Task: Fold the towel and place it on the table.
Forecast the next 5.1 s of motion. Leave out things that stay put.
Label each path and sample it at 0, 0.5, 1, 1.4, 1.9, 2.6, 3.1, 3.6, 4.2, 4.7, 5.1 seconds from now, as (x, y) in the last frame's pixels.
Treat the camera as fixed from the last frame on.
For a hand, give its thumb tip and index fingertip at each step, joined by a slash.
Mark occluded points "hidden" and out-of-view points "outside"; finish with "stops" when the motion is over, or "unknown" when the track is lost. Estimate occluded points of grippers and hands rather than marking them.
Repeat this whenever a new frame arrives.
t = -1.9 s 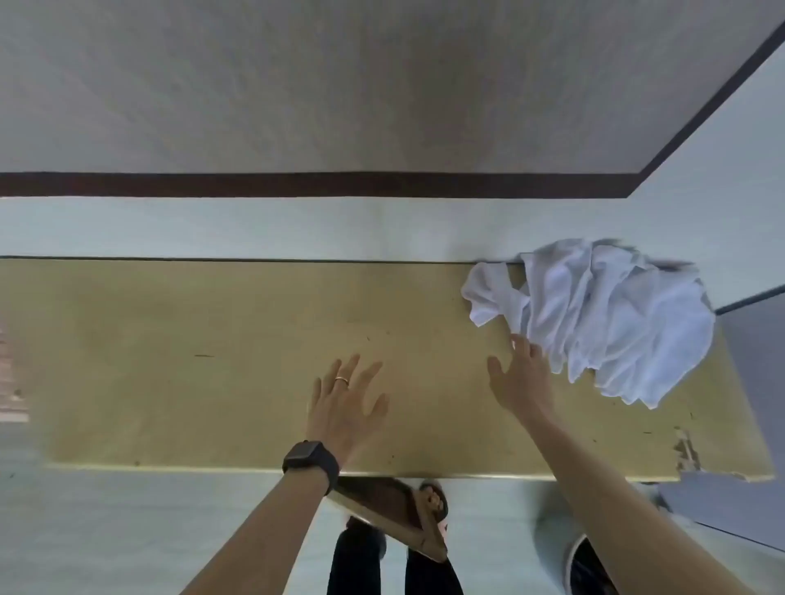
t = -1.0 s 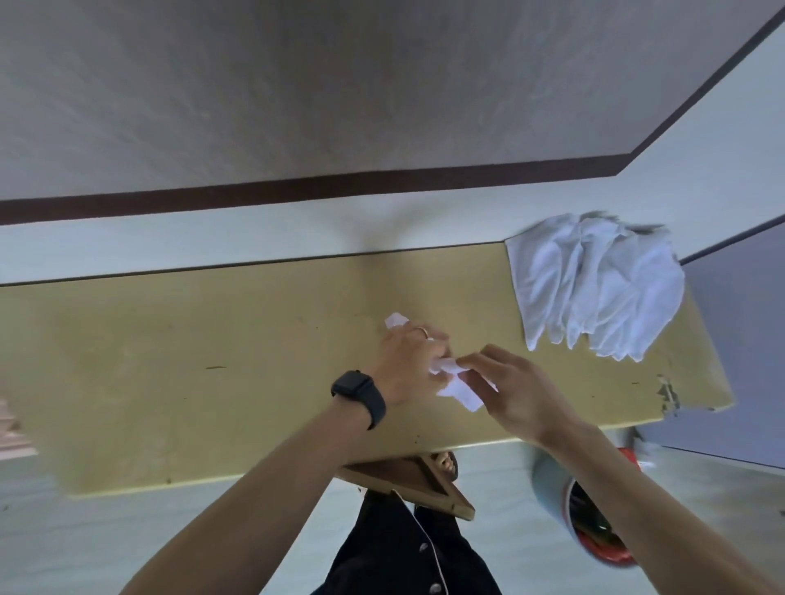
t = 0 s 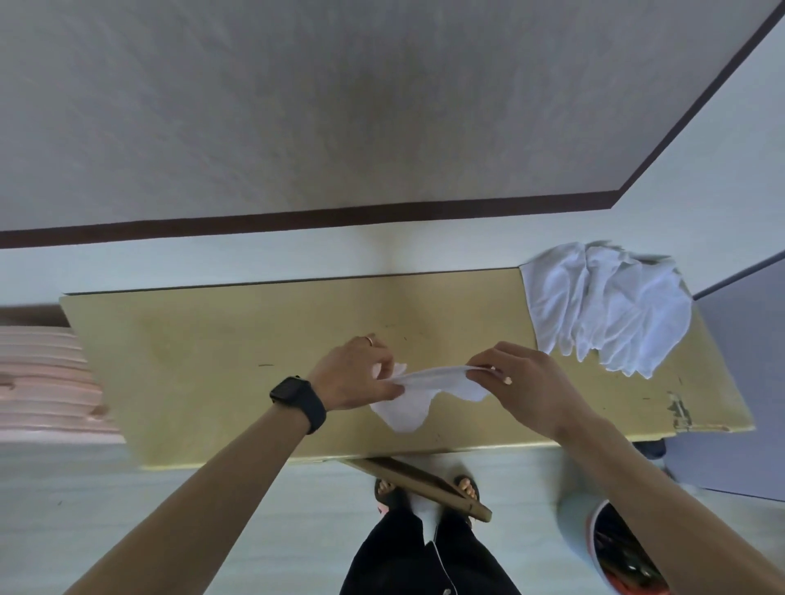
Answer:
small white towel: (420, 390) (401, 284) (406, 364) (409, 413) (403, 394) (401, 390) (403, 394) (401, 388) (396, 358) (401, 395) (398, 377)
left hand: (403, 387)/(383, 379) (382, 277)/(368, 277) (368, 436)/(371, 423) (367, 474)/(366, 468) (346, 379)/(347, 377) (344, 379)/(347, 374) (376, 375)/(375, 376) (370, 373)/(369, 372) (379, 408)/(368, 397) (371, 457)/(391, 447) (385, 422)/(389, 415)
right hand: (475, 372)/(470, 371) (476, 274)/(475, 270) (463, 409)/(463, 405) (470, 465)/(466, 463) (454, 363)/(453, 359) (449, 353)/(450, 354) (427, 364)/(424, 363) (433, 377)/(436, 369) (414, 370)/(411, 355) (439, 449)/(428, 440) (431, 418)/(424, 415)

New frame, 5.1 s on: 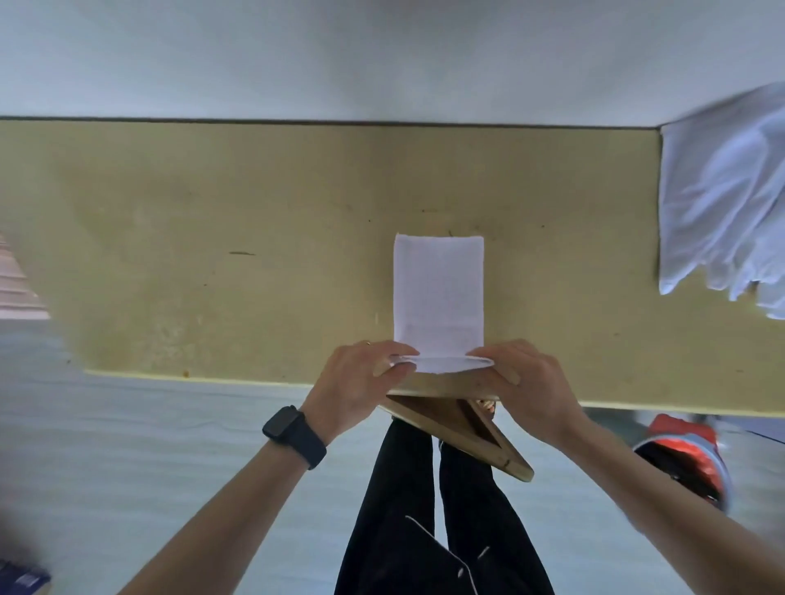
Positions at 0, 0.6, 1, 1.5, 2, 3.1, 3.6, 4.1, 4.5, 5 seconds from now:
small white towel: (439, 302) (438, 275) (440, 271) (445, 270) (441, 270) hidden hidden hidden hidden hidden
left hand: (410, 363)/(418, 353) (405, 239)/(404, 236) (408, 230)/(409, 231) (429, 279)/(424, 245) (417, 261)/(386, 246) unknown
right hand: (480, 363)/(469, 358) (485, 241)/(479, 247) (487, 236)/(483, 251) (463, 277)/(473, 245) (471, 270)/(509, 258) unknown

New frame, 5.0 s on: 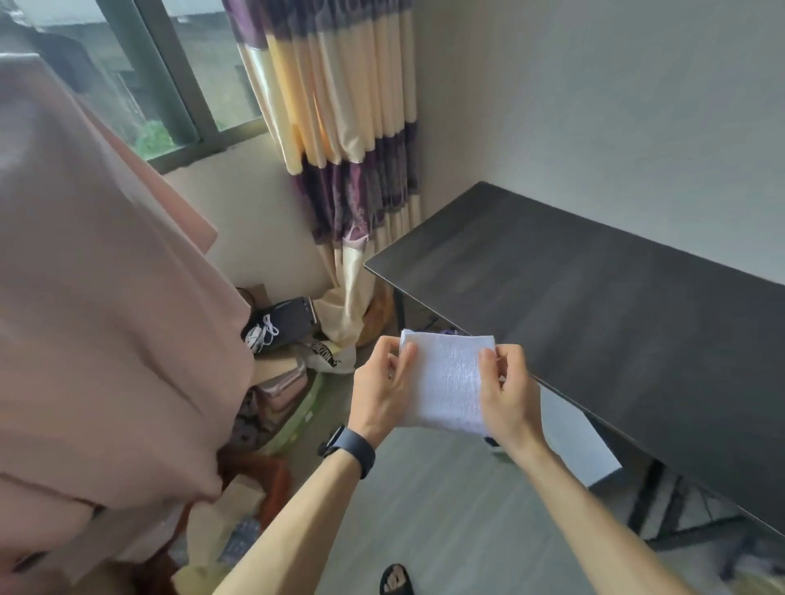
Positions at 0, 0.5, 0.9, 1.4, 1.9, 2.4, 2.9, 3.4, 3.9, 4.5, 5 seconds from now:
small white towel: (445, 382) (465, 243) (475, 232) (474, 243) (473, 250) (475, 240) hidden hidden hidden hidden hidden
left hand: (411, 344)/(407, 361) (453, 225)/(446, 240) (470, 220)/(465, 231) (471, 238)/(464, 245) (463, 257)/(469, 246) (493, 253)/(507, 241) outside unknown
right hand: (486, 350)/(487, 368) (494, 241)/(492, 253) (499, 237)/(495, 246) (494, 252)/(493, 260) (482, 266)/(497, 262) (513, 257)/(529, 260) outside unknown

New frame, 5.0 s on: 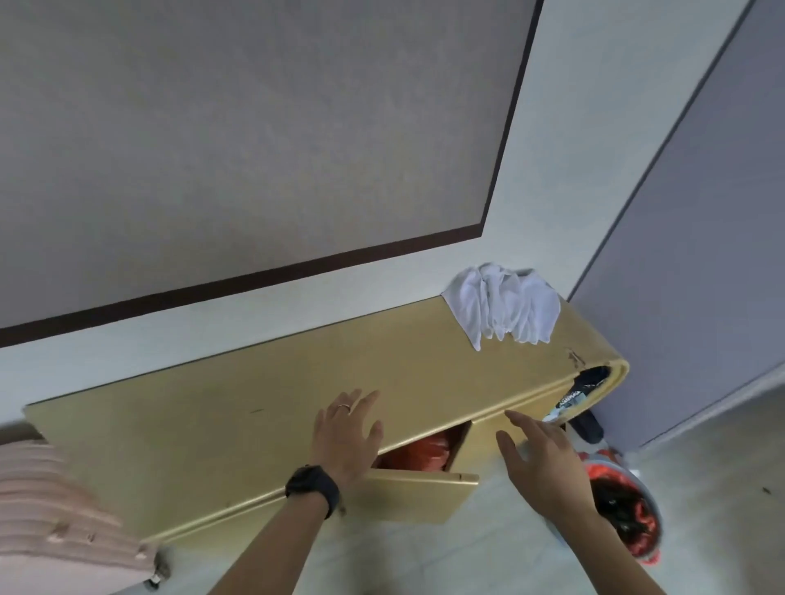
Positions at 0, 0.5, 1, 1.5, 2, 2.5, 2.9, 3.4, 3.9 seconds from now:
small white towel: (465, 303) (465, 303) (453, 306) (433, 310) (415, 308) (413, 319) (407, 334) (378, 315) (372, 331)
left hand: (378, 418)/(375, 387) (408, 377)/(399, 360) (411, 392)/(400, 368) (430, 305)/(422, 299) (404, 297)/(408, 292) (391, 299)/(387, 305) (365, 329)/(361, 333) (325, 302)/(327, 306) (326, 366)/(332, 358)
right hand: (502, 433)/(508, 411) (475, 357)/(481, 348) (460, 352)/(460, 354) (447, 280)/(443, 278) (442, 288)/(432, 276) (431, 284)/(431, 285) (439, 296)/(444, 300) (425, 284)/(424, 287) (428, 337)/(428, 335)

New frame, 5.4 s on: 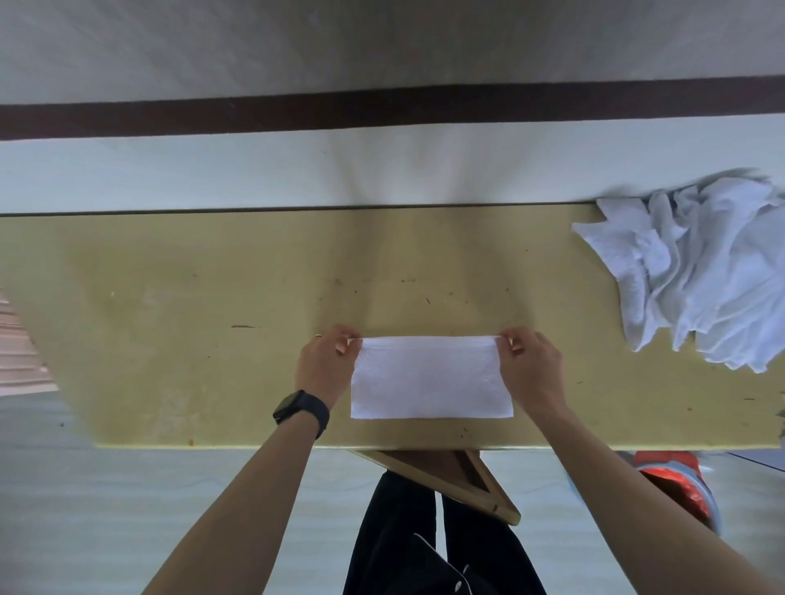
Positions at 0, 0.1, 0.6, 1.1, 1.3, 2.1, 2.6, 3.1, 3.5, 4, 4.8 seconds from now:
small white towel: (430, 377) (431, 378) (430, 380) (420, 352) (420, 342) (421, 379) (424, 345) stops
left hand: (354, 339)/(359, 339) (355, 340)/(358, 339) (389, 346)/(389, 345) (367, 356)/(366, 360) (384, 368)/(376, 370) (380, 454)/(397, 439) (396, 320)/(394, 324) (391, 303)/(387, 310) (393, 302)/(376, 305) (405, 336)/(396, 301) (400, 324)/(387, 322)
right hand: (507, 340)/(501, 340) (505, 344)/(500, 342) (471, 345)/(468, 343) (454, 350)/(458, 325) (445, 335)/(441, 305) (461, 446)/(454, 440) (463, 323)/(457, 332) (461, 304)/(460, 320) (463, 302)/(472, 320) (438, 339)/(452, 305) (452, 330)/(454, 319)

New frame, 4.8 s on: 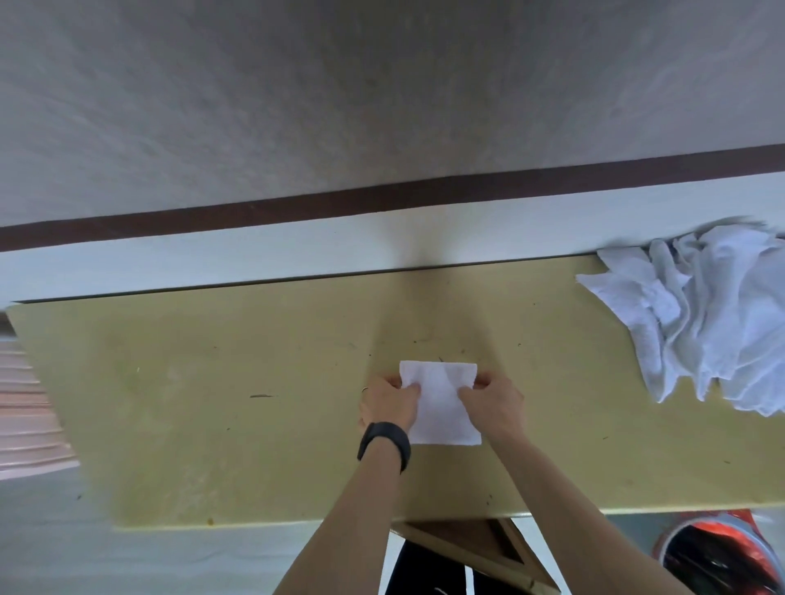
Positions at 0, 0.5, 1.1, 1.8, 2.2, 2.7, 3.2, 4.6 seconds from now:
small white towel: (439, 402) (428, 382) hidden hidden hidden hidden hidden hidden
left hand: (415, 385)/(402, 384) (392, 374)/(391, 366) unknown
right hand: (468, 389)/(469, 378) (471, 366)/(476, 363) unknown

